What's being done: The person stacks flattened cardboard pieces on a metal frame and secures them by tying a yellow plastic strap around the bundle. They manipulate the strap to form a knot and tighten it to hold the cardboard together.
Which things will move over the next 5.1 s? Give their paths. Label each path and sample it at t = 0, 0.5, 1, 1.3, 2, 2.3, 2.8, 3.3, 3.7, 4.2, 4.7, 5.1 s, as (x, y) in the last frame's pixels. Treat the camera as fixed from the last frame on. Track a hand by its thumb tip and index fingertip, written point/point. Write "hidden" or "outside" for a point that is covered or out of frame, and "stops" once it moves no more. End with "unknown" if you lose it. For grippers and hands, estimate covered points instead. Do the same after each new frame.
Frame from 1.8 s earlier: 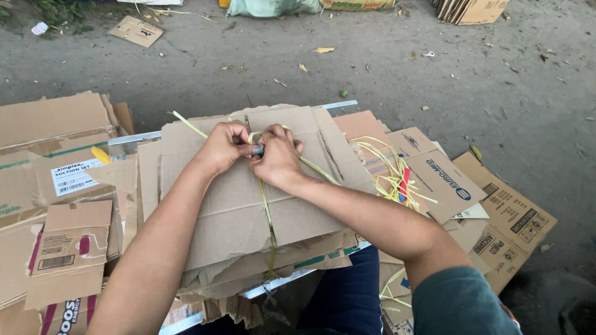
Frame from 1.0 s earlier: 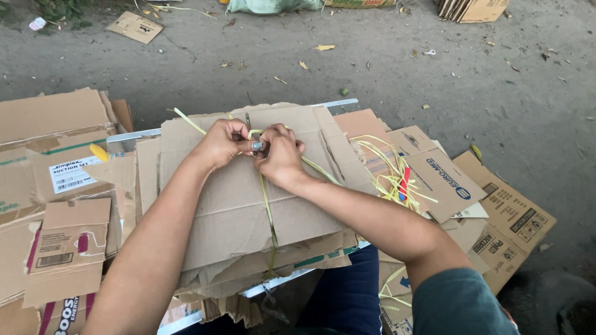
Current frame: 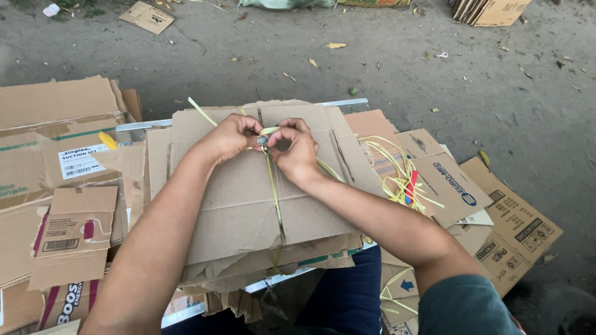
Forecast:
left hand: (266, 142)/(264, 136) (265, 148)/(262, 136) (264, 147)/(261, 136) (266, 151)/(262, 137) (266, 151)/(263, 140) (267, 151)/(263, 139) (267, 149)/(264, 140) (265, 145)/(262, 141) (266, 143)/(261, 140) (263, 147)/(258, 142) (253, 146)/(252, 138) (261, 143)/(256, 139)
right hand: (270, 152)/(270, 146) (271, 151)/(270, 148) (270, 151)/(267, 147) (271, 150)/(270, 147) (274, 149)/(275, 146) (271, 152)/(273, 148) (272, 147)/(273, 144) (276, 148)/(274, 143) (277, 144)/(275, 140) (283, 153)/(284, 148) (277, 156)/(277, 144) (277, 155)/(275, 140)

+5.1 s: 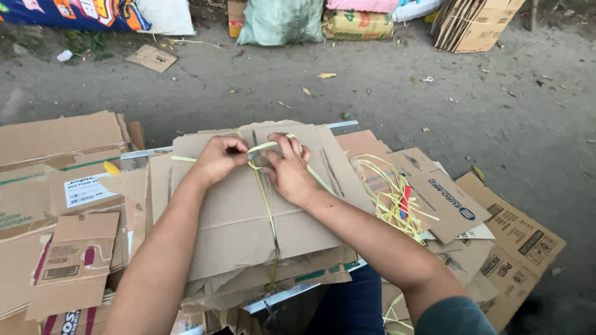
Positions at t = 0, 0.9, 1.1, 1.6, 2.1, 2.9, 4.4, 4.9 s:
left hand: (251, 162)/(246, 158) (257, 157)/(251, 150) (255, 158)/(250, 151) (255, 158)/(251, 152) (248, 162)/(248, 152) (249, 157)/(245, 150) (236, 154)/(235, 157) (234, 153)/(231, 155)
right hand: (265, 171)/(262, 157) (278, 165)/(273, 154) (284, 165)/(279, 159) (269, 168)/(267, 167) (265, 169)/(259, 166) (269, 158)/(266, 145) (267, 164)/(258, 156) (266, 164)/(264, 155)

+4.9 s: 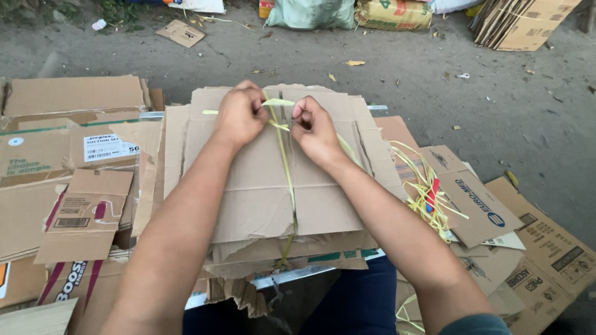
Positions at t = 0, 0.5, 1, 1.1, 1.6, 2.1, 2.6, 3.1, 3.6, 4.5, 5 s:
yellow plastic strap: (278, 127) (281, 127) (277, 127) (277, 126) (275, 125) (273, 123) (267, 126) (264, 124) (270, 128) (273, 122) (277, 120)
left hand: (261, 113)/(258, 115) (261, 111)/(258, 115) (261, 111)/(256, 115) (261, 111)/(256, 114) (258, 105)/(256, 110) (266, 106)/(260, 108) (260, 100)/(259, 103) (260, 93)/(260, 104) (258, 93)/(262, 100) (264, 77)/(256, 81) (274, 72)/(282, 57)
right hand: (294, 128)/(294, 117) (290, 127)/(290, 114) (291, 121)/(293, 112) (293, 122)/(293, 114) (293, 129)/(285, 121) (275, 130)/(273, 123) (277, 148)/(267, 142) (278, 145)/(262, 131) (288, 132)/(283, 112) (284, 137)/(277, 130) (287, 132)/(280, 123)

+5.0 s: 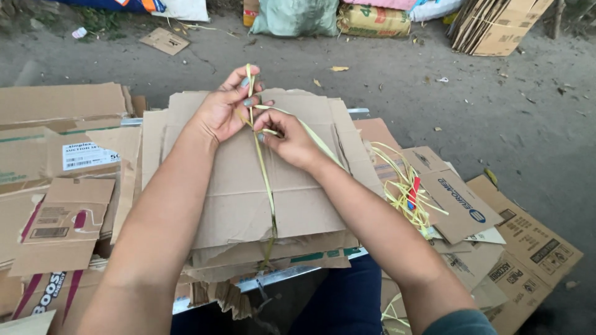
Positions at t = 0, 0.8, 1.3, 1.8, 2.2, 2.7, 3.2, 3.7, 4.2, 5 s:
yellow plastic strap: (252, 127) (252, 130) (264, 131) (260, 130) (258, 130) (258, 132) (257, 132) stops
left hand: (248, 81)/(255, 67) (197, 63)/(205, 75) (123, 36)/(115, 16) unknown
right hand: (263, 138)/(255, 129) (281, 130)/(274, 126) (280, 129)/(273, 129) (275, 131)/(265, 128) (278, 124)/(271, 114) (273, 122)/(268, 112) (279, 120)/(276, 106) (278, 108)/(273, 98) (272, 101)/(276, 95) (264, 99)/(268, 92)

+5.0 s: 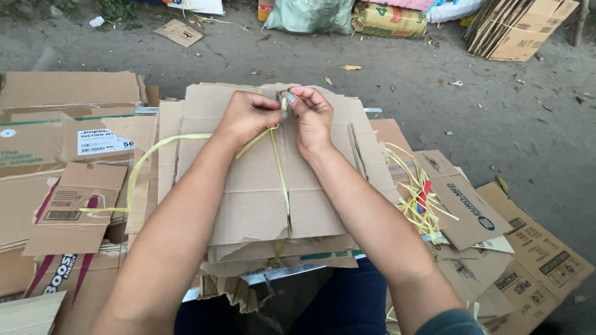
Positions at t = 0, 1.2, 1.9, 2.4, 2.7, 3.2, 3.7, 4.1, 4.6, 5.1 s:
yellow plastic strap: (272, 128) (275, 125) (274, 122) (273, 121) (275, 125) (276, 125) (278, 121) (276, 115) stops
left hand: (279, 119)/(280, 105) (275, 106)/(268, 104) (274, 110)/(267, 104) (275, 110)/(265, 102) (275, 120)/(267, 107) (278, 120)/(269, 107) (272, 117)/(270, 111) (273, 112)/(267, 107) stops
right hand: (285, 95)/(291, 88) (282, 108)/(293, 85) (291, 113)/(294, 86) (276, 124)/(277, 88) (274, 126)/(277, 93) (276, 127)/(270, 93) (277, 125)/(275, 96) (281, 116)/(274, 92) (290, 107)/(276, 105) (292, 109)/(279, 107)

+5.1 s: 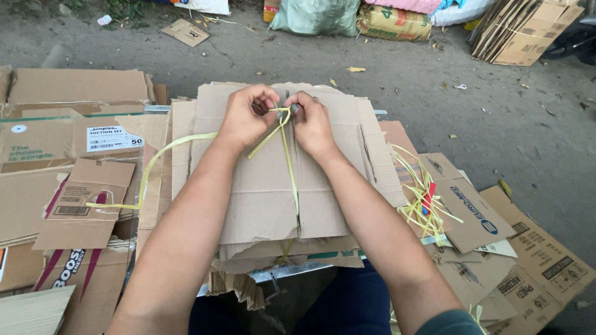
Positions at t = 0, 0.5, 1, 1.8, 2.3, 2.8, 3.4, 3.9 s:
yellow plastic strap: (284, 115) (280, 121) (278, 126) stops
left hand: (276, 116)/(276, 104) (263, 129)/(268, 123) (261, 128)/(265, 122) (265, 130)/(267, 127) (268, 131)/(269, 123) (268, 133)/(268, 128) (270, 133)/(267, 128) (273, 146)/(263, 137)
right hand: (298, 109)/(285, 108) (302, 114)/(292, 112) (294, 116)/(288, 107) (295, 111)/(295, 106) (286, 111)/(286, 104) (293, 109)/(297, 110) (291, 104)/(292, 106) (281, 111)/(281, 110)

